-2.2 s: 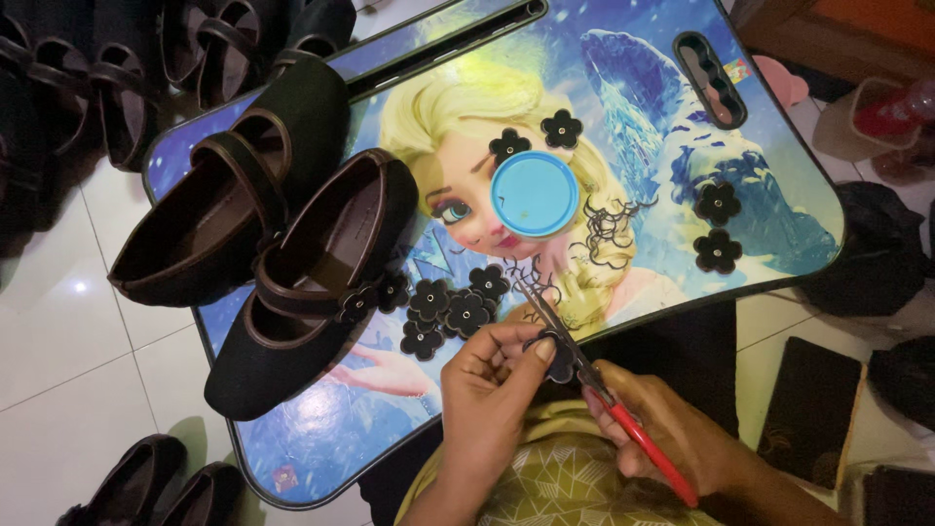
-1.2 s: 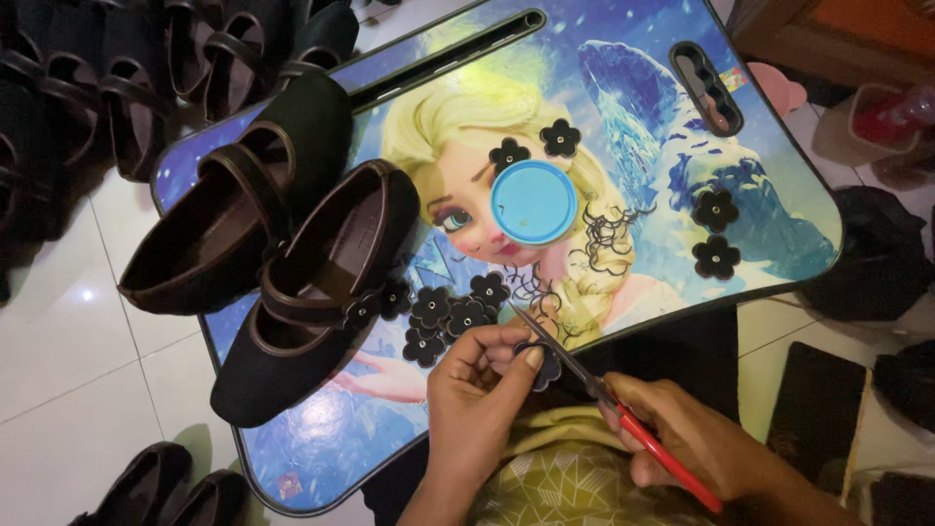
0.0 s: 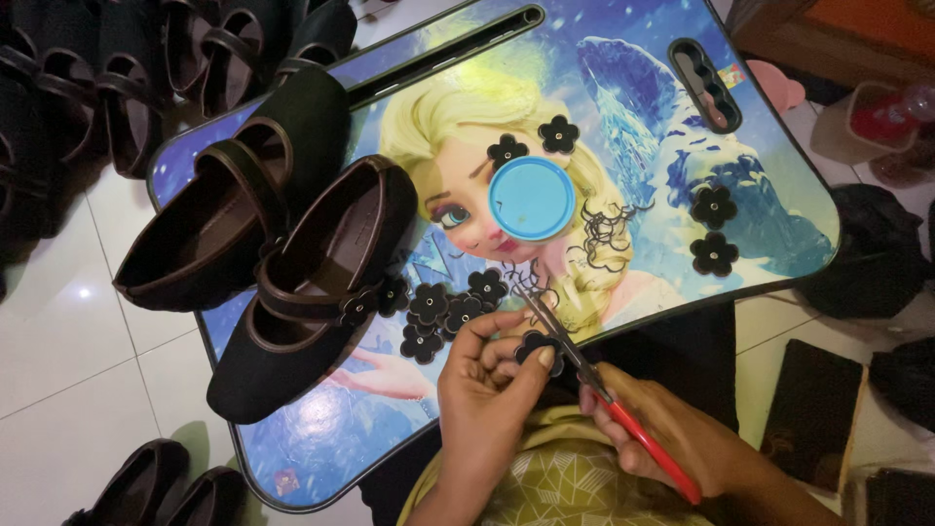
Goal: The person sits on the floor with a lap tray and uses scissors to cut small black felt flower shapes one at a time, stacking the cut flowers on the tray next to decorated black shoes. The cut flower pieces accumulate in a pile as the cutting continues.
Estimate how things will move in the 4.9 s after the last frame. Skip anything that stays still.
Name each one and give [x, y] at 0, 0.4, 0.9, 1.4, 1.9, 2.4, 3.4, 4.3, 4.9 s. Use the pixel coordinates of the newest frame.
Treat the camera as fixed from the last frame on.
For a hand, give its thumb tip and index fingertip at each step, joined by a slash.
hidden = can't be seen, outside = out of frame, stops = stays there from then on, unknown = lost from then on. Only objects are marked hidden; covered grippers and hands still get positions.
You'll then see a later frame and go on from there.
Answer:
red-handled scissors: [592, 378] [592, 379] [597, 384] [601, 389] [603, 391] [605, 392] [608, 367] [620, 390] [632, 380]
black felt flower: [539, 354] [540, 354] [535, 355] [527, 355] [524, 353] [521, 350] [504, 336] [447, 318] [447, 318]
left hand: [543, 354]/[522, 319] [546, 357]/[523, 320] [540, 358]/[517, 318] [533, 358]/[509, 321] [526, 357]/[504, 324] [524, 356]/[506, 325] [498, 341]/[488, 317] [365, 344]/[366, 323] [508, 361]/[503, 346]
right hand: [608, 462]/[587, 412] [612, 458]/[594, 417] [619, 469]/[605, 421] [624, 470]/[604, 399] [627, 468]/[606, 379] [626, 477]/[616, 414] [635, 440]/[608, 403] [640, 462]/[626, 423] [645, 451]/[663, 413]

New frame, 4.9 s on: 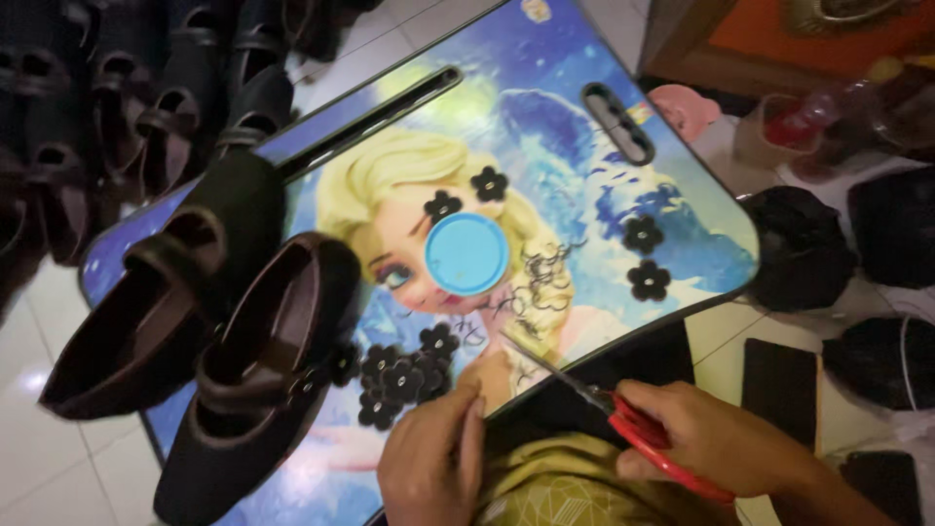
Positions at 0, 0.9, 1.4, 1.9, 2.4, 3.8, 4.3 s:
red-handled scissors: [605, 402] [649, 218] [660, 217] [640, 316] [583, 392] [564, 417] [562, 416]
black felt flower: [643, 234] [643, 234] [643, 234] [531, 367] [489, 393] [508, 397] [507, 397]
left hand: [477, 404]/[469, 390] [519, 384]/[512, 361] [535, 402]/[527, 374] [545, 386]/[526, 358] [500, 382]/[491, 363] [513, 389]/[491, 386] [517, 386]/[494, 389]
right hand: [625, 473]/[639, 431] [644, 261]/[661, 216] [652, 264]/[677, 223] [560, 380]/[581, 361] [591, 472]/[565, 409] [575, 499]/[559, 452] [575, 494]/[558, 451]

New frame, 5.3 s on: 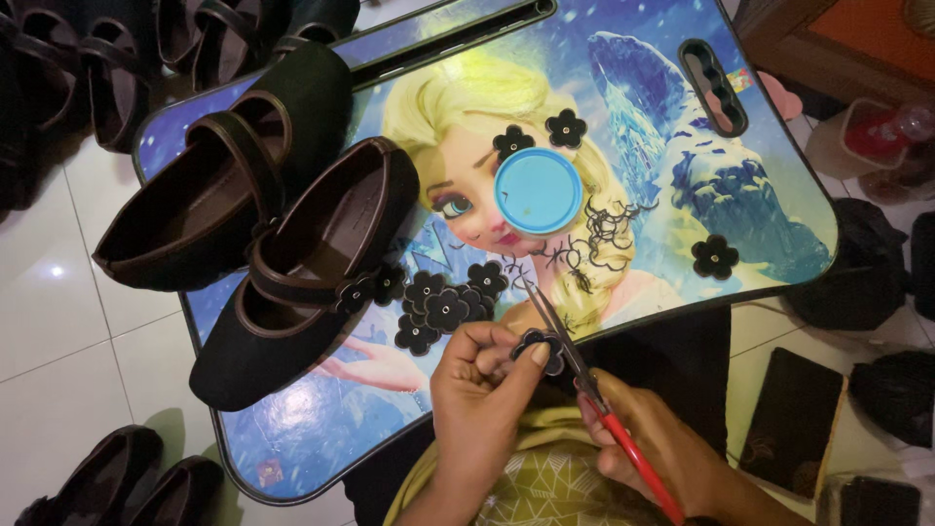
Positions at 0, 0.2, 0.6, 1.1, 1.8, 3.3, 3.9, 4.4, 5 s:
red-handled scissors: [589, 387] [590, 387] [595, 392] [601, 398] [608, 405] [591, 389] [592, 389] [596, 392] [605, 381]
black felt flower: [538, 352] [536, 351] [529, 351] [523, 351] [521, 352] [535, 361] [534, 362] [528, 367] [516, 356]
left hand: [536, 353]/[515, 341] [537, 352]/[514, 332] [529, 353]/[509, 325] [521, 352]/[499, 322] [515, 352]/[496, 324] [533, 360]/[515, 328] [533, 360]/[512, 326] [529, 365]/[508, 335] [507, 343]/[510, 329]
right hand: [596, 463]/[578, 417] [599, 463]/[586, 421] [601, 465]/[591, 408] [609, 476]/[622, 435] [612, 477]/[622, 433] [585, 453]/[583, 389] [591, 462]/[609, 429] [606, 475]/[621, 427] [609, 453]/[606, 411]

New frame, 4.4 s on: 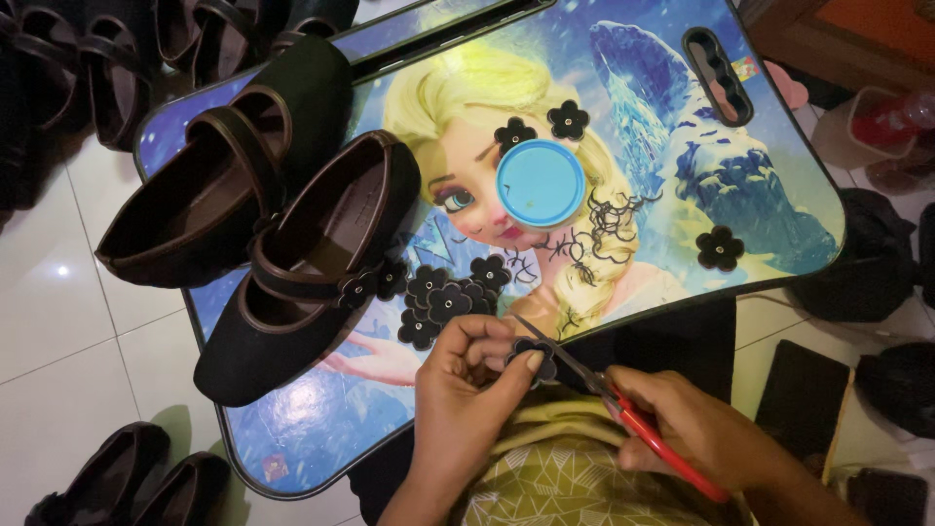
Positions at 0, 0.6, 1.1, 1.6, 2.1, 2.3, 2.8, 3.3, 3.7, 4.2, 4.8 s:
black felt flower: [532, 361] [520, 350] [520, 331] [530, 339] [535, 340] [535, 340] [534, 342] [529, 343] [527, 344] [540, 346] [548, 347]
left hand: [533, 359]/[511, 330] [510, 337]/[514, 323] [515, 340]/[497, 286] [525, 350]/[504, 299] [531, 349]/[510, 301] [532, 348]/[513, 301] [531, 351]/[510, 301] [522, 351]/[497, 300] [518, 353]/[494, 302] [533, 353]/[514, 307] [541, 360]/[525, 315]
right hand: [611, 468]/[625, 421] [613, 446]/[610, 404] [590, 450]/[582, 403] [594, 451]/[585, 406] [592, 447]/[588, 408] [594, 449]/[588, 410] [587, 440]/[591, 403] [595, 452]/[617, 423] [597, 458]/[613, 419] [591, 447]/[583, 403] [598, 443]/[583, 402]

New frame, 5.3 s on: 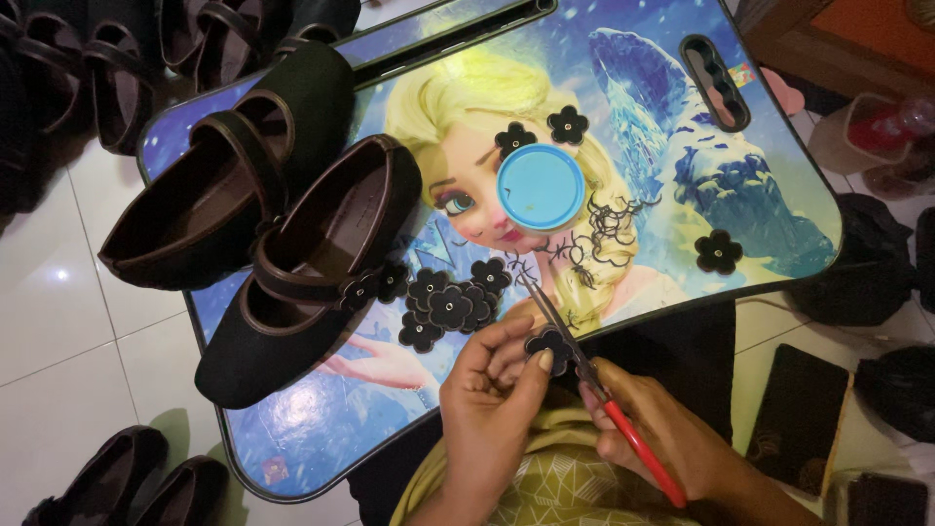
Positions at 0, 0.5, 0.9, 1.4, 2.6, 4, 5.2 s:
black felt flower: [549, 351] [539, 354] [526, 345] [531, 349] [524, 349] [529, 339] [543, 344]
left hand: [545, 361]/[529, 323] [533, 364]/[518, 318] [526, 351]/[520, 317] [537, 355]/[520, 313] [524, 355]/[507, 316] [528, 345]/[518, 320] [541, 348]/[526, 338]
right hand: [594, 447]/[584, 403] [594, 449]/[611, 424] [589, 457]/[586, 404] [589, 454]/[584, 405] [600, 460]/[617, 423] [583, 445]/[572, 407] [594, 449]/[575, 403]

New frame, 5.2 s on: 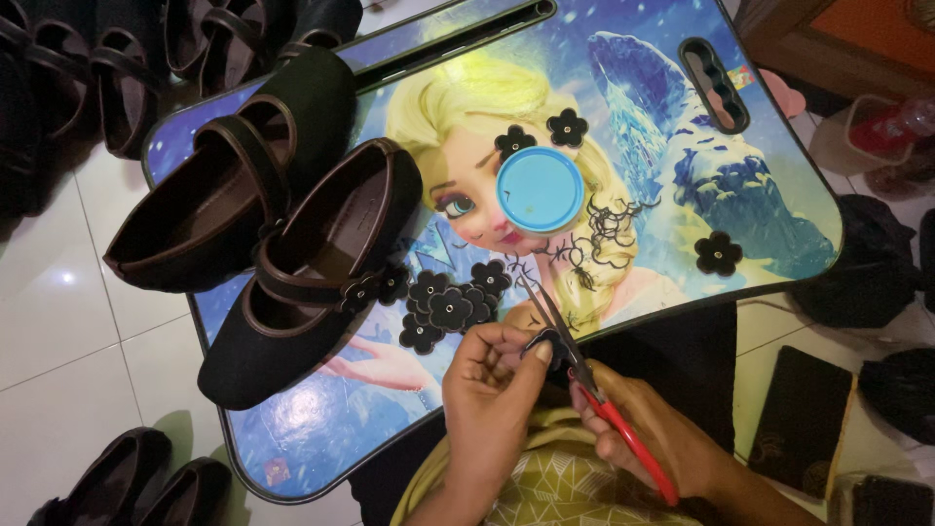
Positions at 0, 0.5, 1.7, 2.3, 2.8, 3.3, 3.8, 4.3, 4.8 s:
red-handled scissors: [583, 376] [584, 375] [591, 381] [603, 372] [600, 372] [592, 376] [586, 378] stops
black felt flower: [544, 346] [545, 349] [540, 356] [530, 354] [527, 352] [525, 336] [525, 332] [522, 331] [532, 340]
left hand: [542, 349]/[526, 340] [542, 354]/[523, 341] [539, 357]/[521, 339] [526, 357]/[513, 328] [527, 350]/[518, 331] [520, 337]/[519, 318] [524, 344]/[511, 312] [525, 347]/[504, 319] [534, 353]/[516, 320]
right hand: [595, 451]/[576, 405] [598, 450]/[582, 409] [594, 448]/[600, 412] [602, 440]/[603, 391] [598, 439]/[604, 409] [597, 442]/[589, 409] [596, 449]/[576, 410] [590, 450]/[574, 406] [576, 445]/[571, 401]

